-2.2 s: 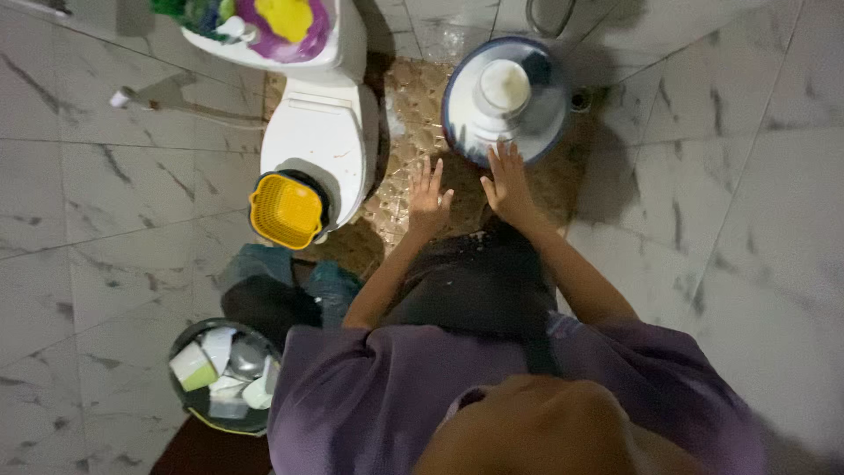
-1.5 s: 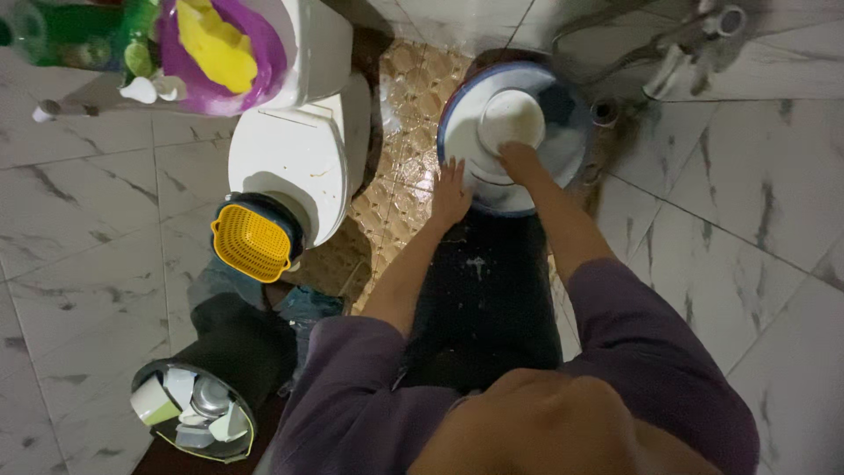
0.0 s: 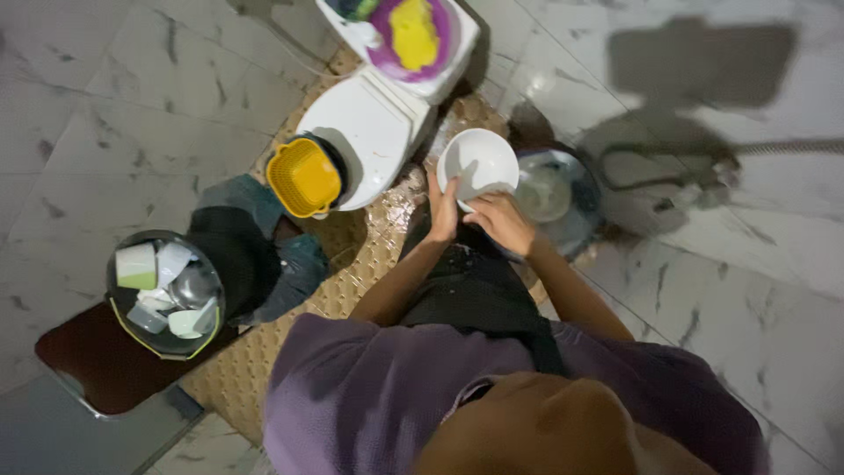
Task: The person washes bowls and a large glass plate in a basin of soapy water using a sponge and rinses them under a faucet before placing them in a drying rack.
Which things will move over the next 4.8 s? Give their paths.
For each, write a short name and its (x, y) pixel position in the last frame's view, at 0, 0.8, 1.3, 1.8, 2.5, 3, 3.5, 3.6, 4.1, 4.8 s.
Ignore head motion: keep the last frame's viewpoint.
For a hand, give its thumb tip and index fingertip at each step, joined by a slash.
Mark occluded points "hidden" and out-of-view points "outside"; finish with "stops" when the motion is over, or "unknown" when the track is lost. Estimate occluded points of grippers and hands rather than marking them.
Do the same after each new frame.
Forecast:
white ceramic bowl with blue stamp: (477, 168) (365, 128) (359, 105) (358, 86) (392, 107) (400, 97) (391, 128) (386, 126) (382, 130) (361, 98)
yellow sponge: (413, 34) (450, 97) (461, 94) (384, 124) (403, 128) (463, 90) (453, 74) (455, 66) (377, 134) (407, 85)
left hand: (454, 178)/(443, 160) (347, 135)/(345, 120) (341, 116)/(337, 101) (335, 92)/(340, 73) (357, 101)/(375, 82) (362, 94)/(387, 111) (356, 128)/(386, 124) (363, 121)/(388, 126) (378, 131)/(394, 134) (317, 98)/(350, 88)
right hand: (478, 209)/(468, 200) (432, 88)/(434, 70) (451, 66)/(451, 59) (364, 128)/(355, 73) (383, 118)/(369, 91) (408, 122)/(399, 95) (420, 83)/(422, 75) (409, 72)/(416, 59) (351, 125)/(345, 99) (356, 89)/(360, 62)

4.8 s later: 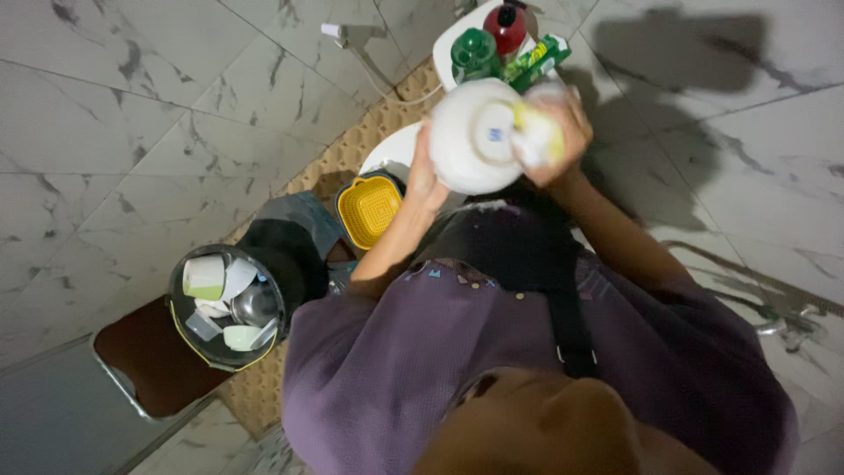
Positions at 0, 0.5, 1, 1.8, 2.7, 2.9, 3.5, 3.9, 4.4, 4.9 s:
white ceramic bowl with blue stamp: (480, 136) (492, 159) (498, 154) (504, 158) (474, 167) (473, 187) (480, 266) (557, 278) (632, 258) (668, 266)
yellow sponge: (538, 133) (556, 102) (541, 132) (483, 186) (523, 125) (532, 98) stops
chrome faucet lever: (795, 335) (795, 335) (795, 335) (795, 335) (795, 335) (795, 335) (817, 311) (832, 295) outside outside
left hand: (425, 124)/(454, 115) (428, 141)/(471, 132) (447, 127)/(479, 124) (465, 142)/(473, 123) (433, 161)/(430, 146) (436, 176)/(438, 155) (456, 240)/(466, 224) (541, 248)/(548, 235) (621, 234)/(621, 220) (664, 250)/(657, 232)
right hand: (493, 136)/(504, 112) (536, 118)/(545, 102) (510, 156)/(503, 134) (486, 197)/(471, 170) (528, 146)/(529, 132) (517, 153)/(507, 141) (513, 249)/(511, 233) (628, 284)/(627, 274) (753, 240)/(756, 239) (679, 261)/(682, 252)

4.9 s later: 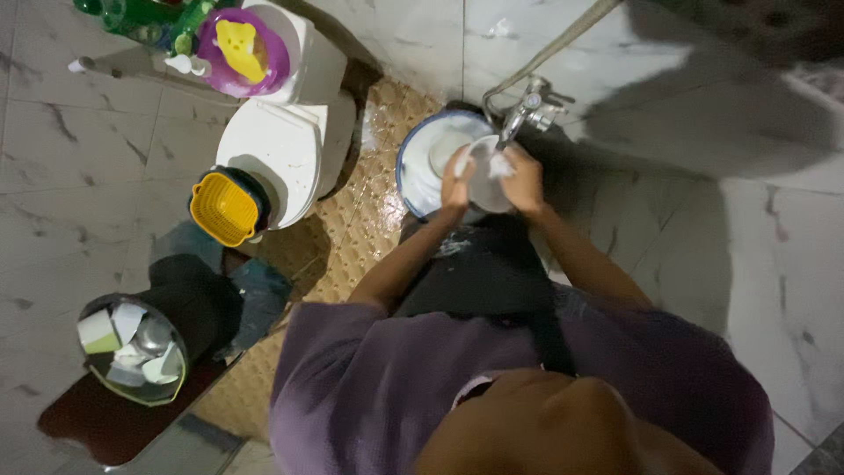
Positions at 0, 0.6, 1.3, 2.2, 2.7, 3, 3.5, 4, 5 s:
white ceramic bowl with blue stamp: (489, 174) (494, 191) (493, 184) (486, 186) (482, 177) (500, 180) (497, 196) (483, 187) (503, 177)
left hand: (472, 158)/(468, 144) (475, 173)/(478, 158) (485, 152)/(489, 158) (476, 160)/(488, 168) (465, 152)/(485, 157) (486, 151)/(479, 149) (484, 163)/(493, 167) (473, 160)/(489, 173) (473, 138)/(493, 159)
right hand: (498, 165)/(498, 155) (487, 198)/(478, 180) (502, 200)/(499, 196) (493, 145)/(485, 147) (506, 165)/(506, 152) (533, 158)/(511, 164) (534, 162)/(513, 165) (491, 159)/(490, 145) (530, 145)/(520, 160)

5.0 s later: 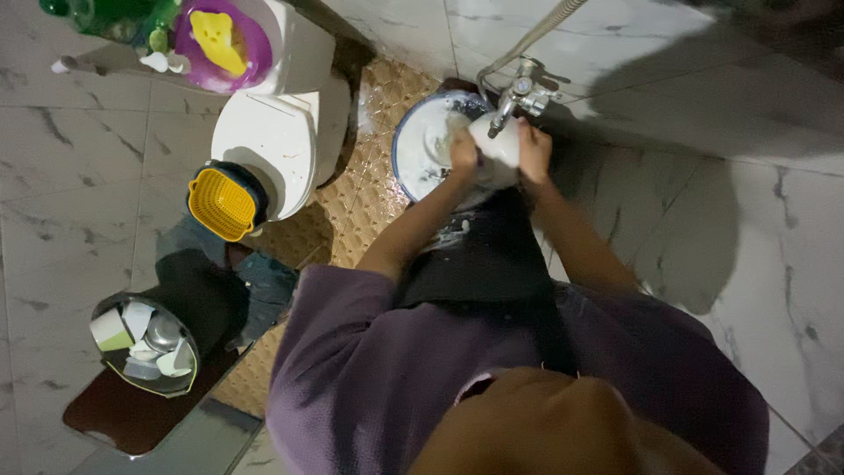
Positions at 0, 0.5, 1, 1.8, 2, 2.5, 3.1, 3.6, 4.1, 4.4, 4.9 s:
white ceramic bowl with blue stamp: (496, 149) (471, 145) (471, 171) (491, 141) (489, 160) (499, 155) (474, 154) (496, 168) (482, 157) (474, 145) (489, 150)
left hand: (462, 111)/(483, 132) (443, 137)/(449, 127) (451, 165)/(451, 132) (489, 161)/(491, 147) (476, 134)/(477, 126) (472, 134)/(478, 124) (448, 129)/(464, 127) (494, 142)/(492, 124) (461, 123)/(473, 123) (437, 124)/(468, 116) (466, 117)/(485, 116)
right hand: (521, 113)/(512, 129) (476, 177)/(474, 175) (472, 145)/(477, 140) (525, 145)/(530, 123) (523, 153)/(526, 136) (468, 149)/(465, 136) (476, 183)/(475, 181) (521, 156)/(513, 156) (476, 129)/(478, 124) (481, 147)/(480, 127) (506, 115)/(502, 123)

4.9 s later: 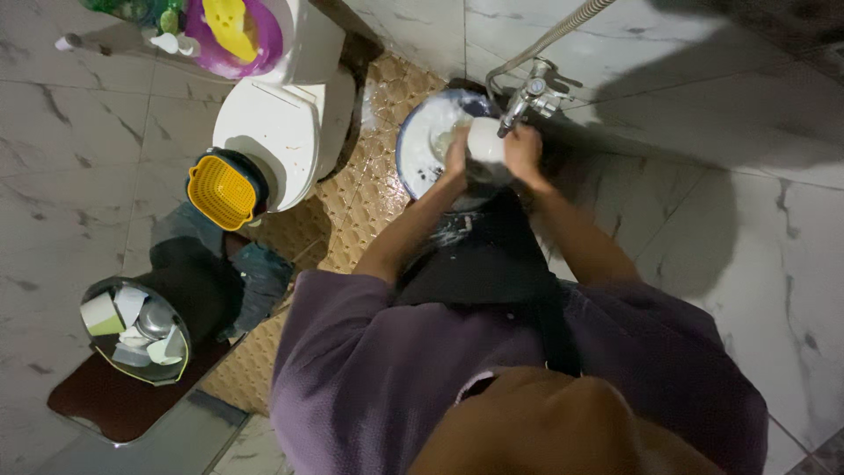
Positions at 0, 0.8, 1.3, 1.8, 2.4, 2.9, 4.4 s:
white ceramic bowl with blue stamp: (488, 152) (488, 152) (491, 150) (483, 165) (393, 270) (292, 382) (214, 404)
left hand: (466, 118)/(485, 118) (457, 134)/(464, 121) (463, 130)/(469, 118) (450, 142)/(469, 137) (353, 274)/(370, 255) (284, 384)/(293, 359) (241, 397)/(227, 406)
right hand: (505, 118)/(502, 126) (484, 181)/(491, 179) (539, 135)/(551, 112) (485, 176)/(492, 171) (426, 222)/(406, 227) (299, 351)/(294, 342) (244, 369)/(218, 356)

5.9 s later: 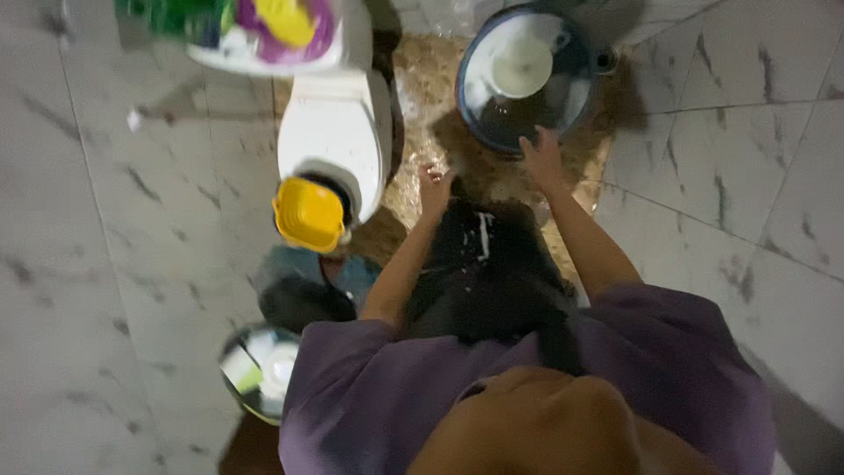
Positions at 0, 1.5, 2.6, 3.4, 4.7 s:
white bowl with food stain: (520, 66) (520, 66) (540, 47) (556, 54) (522, 57)
blue plastic basin: (526, 79) (507, 84) (511, 75) (514, 76) (507, 80)
left hand: (452, 169)/(432, 159) (431, 98)/(426, 94) (444, 94)/(436, 90) (458, 93)/(452, 83) (451, 88)/(434, 79)
right hand: (516, 136)/(534, 121) (502, 87)/(545, 79) (520, 82)/(536, 64) (530, 87)/(546, 67) (530, 91)/(559, 82)

